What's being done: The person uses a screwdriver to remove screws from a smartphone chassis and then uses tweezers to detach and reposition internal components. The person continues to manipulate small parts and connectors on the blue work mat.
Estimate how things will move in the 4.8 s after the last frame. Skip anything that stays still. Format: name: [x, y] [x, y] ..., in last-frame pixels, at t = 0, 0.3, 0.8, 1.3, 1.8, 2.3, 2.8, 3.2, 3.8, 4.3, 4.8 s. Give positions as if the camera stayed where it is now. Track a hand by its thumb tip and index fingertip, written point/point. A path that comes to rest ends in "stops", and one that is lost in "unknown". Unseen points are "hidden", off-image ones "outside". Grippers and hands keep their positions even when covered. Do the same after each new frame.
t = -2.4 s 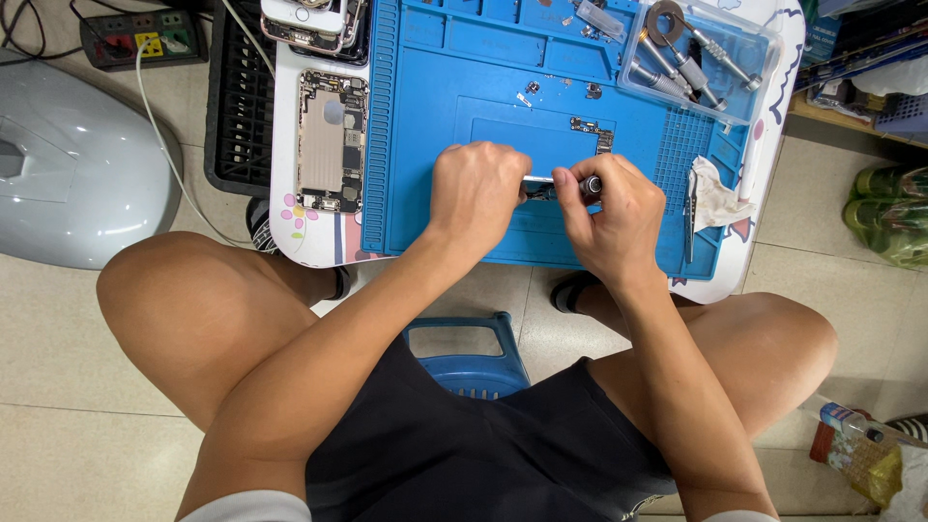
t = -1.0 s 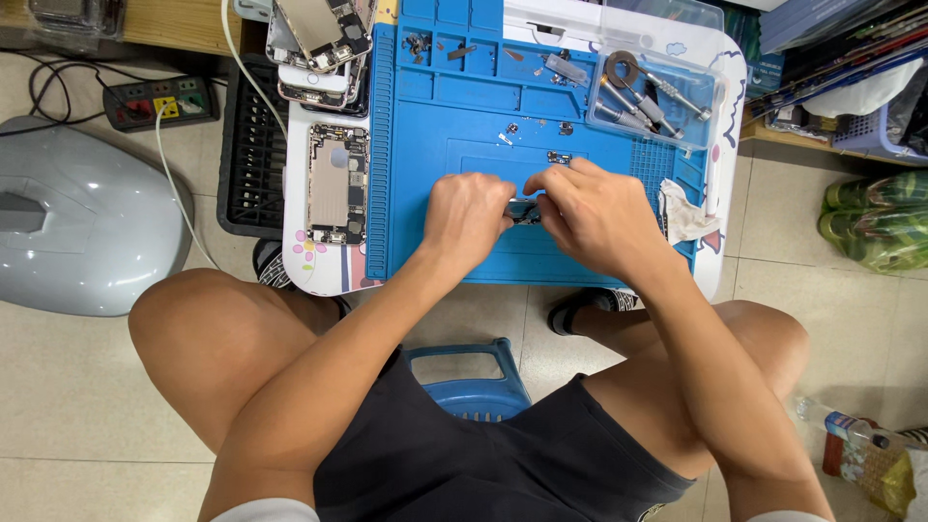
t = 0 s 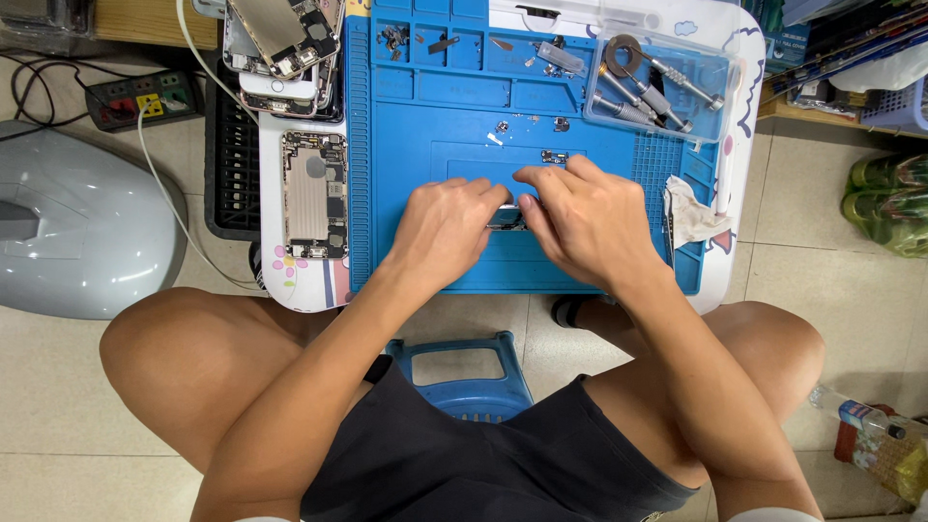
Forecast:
open silver smartphone chassis: [500, 218] [499, 219] [500, 219] [503, 214] [500, 214] [501, 214] [499, 208] [501, 209] [508, 203] stops
left hand: [480, 227]/[501, 197] [478, 223]/[503, 193] [478, 222]/[505, 191] [478, 217]/[510, 186] [486, 224]/[491, 214] [487, 225]/[486, 222] [488, 226]/[482, 224] [489, 216]/[482, 220] [486, 204]/[494, 199] [485, 200]/[504, 185] [485, 204]/[501, 189]
right hand: [526, 192]/[522, 181] [527, 198]/[524, 185] [529, 204]/[521, 188] [527, 202]/[525, 193] [531, 204]/[538, 206] [541, 211]/[548, 220] [530, 202]/[539, 215] [537, 203]/[546, 209] [539, 189]/[538, 185] [527, 181]/[528, 178] [535, 179]/[539, 179]

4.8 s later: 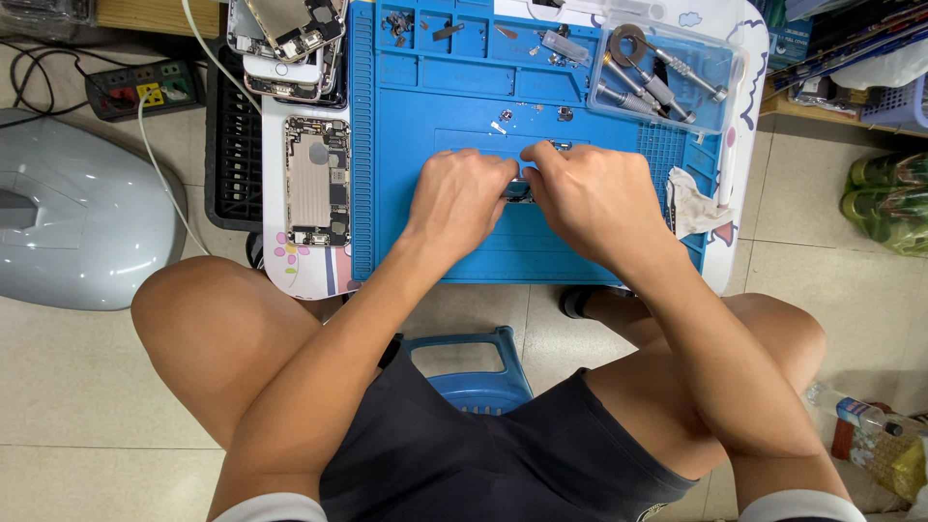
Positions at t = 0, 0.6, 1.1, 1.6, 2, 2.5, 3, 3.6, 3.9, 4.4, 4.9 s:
open silver smartphone chassis: [512, 190] [522, 180] [557, 212] [559, 207] [548, 204] [551, 210] [546, 208] [538, 201] [530, 200] [526, 203] [525, 211]
light blue precision screwdriver: hidden [690, 220] [623, 225] [624, 224] [614, 232] [615, 236] [609, 233] [593, 229] [585, 228] [576, 234] [577, 236]
left hand: [489, 195]/[505, 179] [520, 200]/[515, 190] [585, 225]/[570, 216] [584, 224]/[573, 214] [574, 214]/[566, 204] [576, 222]/[562, 212] [571, 218]/[553, 213] [555, 188]/[507, 226] [548, 183]/[499, 226] [556, 190]/[491, 231] [557, 193]/[504, 233]
right hand: [540, 167]/[544, 167] [719, 195]/[680, 211] [581, 218]/[576, 236] [584, 220]/[580, 236] [576, 225]/[568, 225] [580, 229]/[575, 246] [578, 227]/[569, 238] [561, 207]/[569, 236] [554, 210]/[565, 241] [546, 221]/[558, 252] [551, 232]/[564, 249]

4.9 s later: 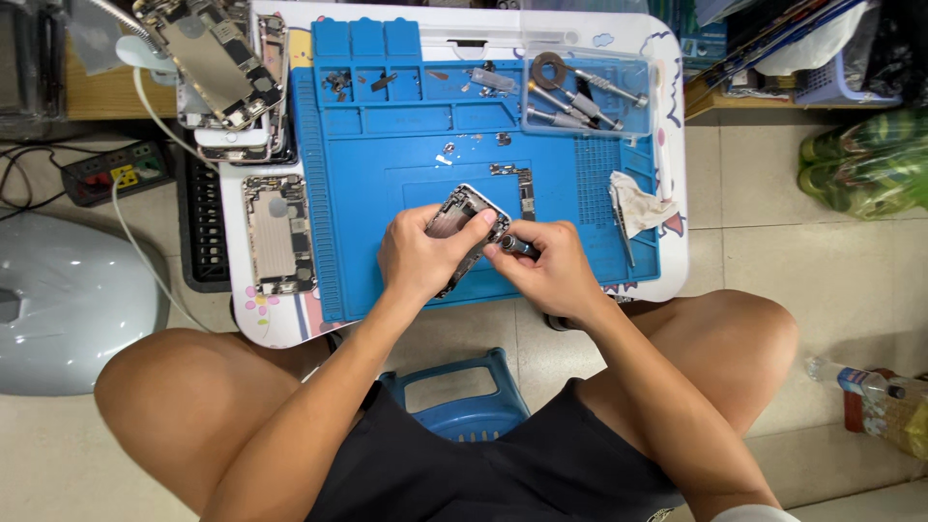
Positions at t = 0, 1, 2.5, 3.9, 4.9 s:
light blue precision screwdriver: [519, 248] [590, 169] [520, 233] [594, 199] [542, 246]
left hand: [490, 212]/[447, 255] [480, 220]/[456, 212] [497, 214]/[501, 212] [478, 196]/[494, 203] [473, 206]/[491, 203]
right hand: [496, 248]/[509, 262] [595, 176]/[585, 153] [502, 222]/[505, 218] [620, 160]/[569, 192] [503, 225]/[519, 231]

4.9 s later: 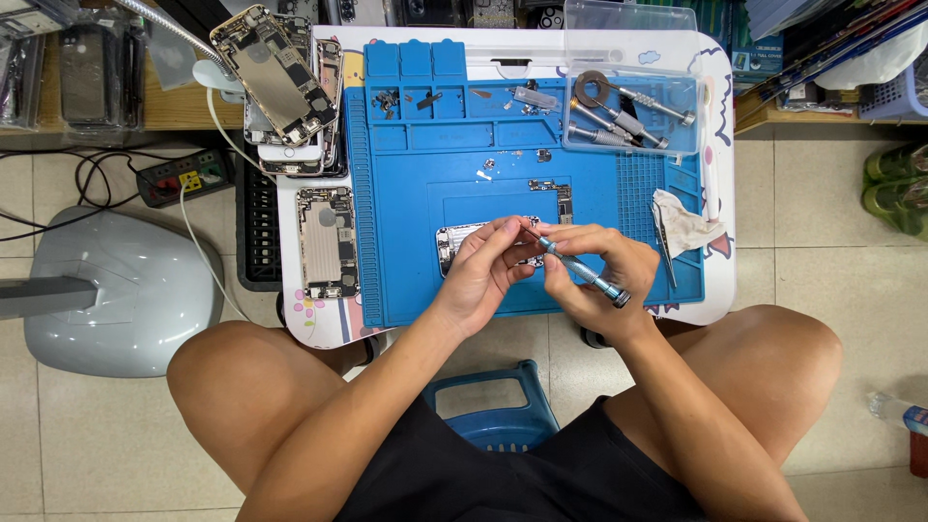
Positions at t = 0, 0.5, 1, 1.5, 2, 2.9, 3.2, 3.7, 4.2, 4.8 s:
light blue precision screwdriver: [580, 270] [581, 265] [634, 212] [622, 207] [595, 215] [546, 234] [543, 236] [542, 235] hidden hidden
left hand: [512, 225]/[530, 222] [505, 219]/[531, 218] [487, 279]/[483, 225] [490, 273]/[498, 234] [489, 256]/[498, 235] [490, 250]/[498, 232] stops
right hand: [542, 248]/[557, 254] [546, 247]/[563, 251] [602, 206]/[609, 198] [643, 189]/[625, 198] [615, 187]/[605, 205] [516, 224]/[530, 234] [514, 226]/[527, 236] [513, 226]/[526, 235] [510, 224]/[509, 221] [507, 216]/[503, 212]

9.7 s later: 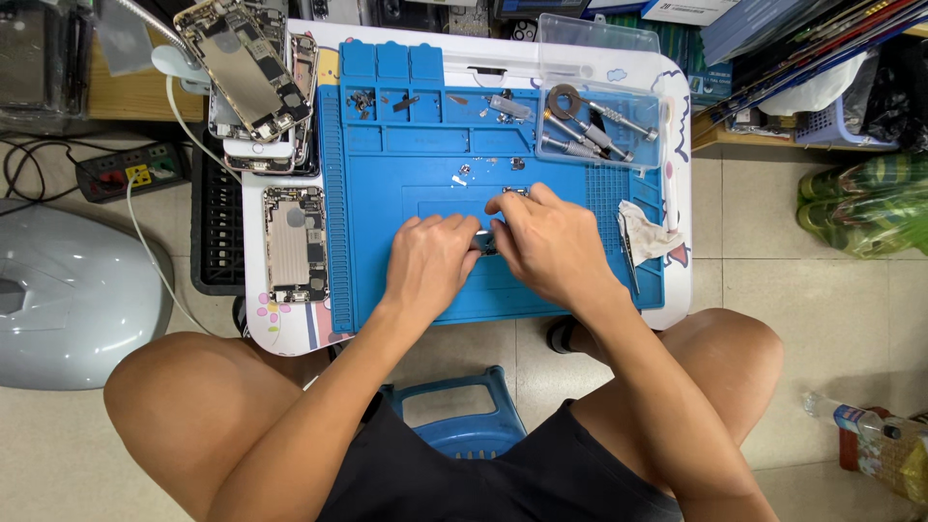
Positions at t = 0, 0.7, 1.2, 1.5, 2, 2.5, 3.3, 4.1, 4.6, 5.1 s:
open silver smartphone chassis: [480, 242] [482, 246] [485, 250] [485, 244] [479, 241] [494, 258] [490, 280] [491, 288] [481, 263] [479, 264]
light blue precision screwdriver: hidden hidden [609, 207] [673, 194] [634, 202] [628, 215] [621, 205] stops
left hand: [469, 256]/[470, 241] [469, 255]/[471, 240] [474, 263]/[474, 246] [486, 259]/[474, 250] [479, 254]/[468, 251] [505, 250]/[499, 256] [486, 252]/[486, 243] [492, 261]/[490, 252] [471, 234]/[467, 230] [463, 250]/[454, 214]
right hand: [497, 218]/[494, 213] [494, 220]/[492, 218] [619, 190]/[607, 188] [665, 184]/[673, 175] [631, 208]/[641, 195] [607, 196]/[603, 198] [507, 248]/[512, 273] [506, 254]/[510, 268] [504, 239]/[505, 221] [497, 235]/[501, 223]

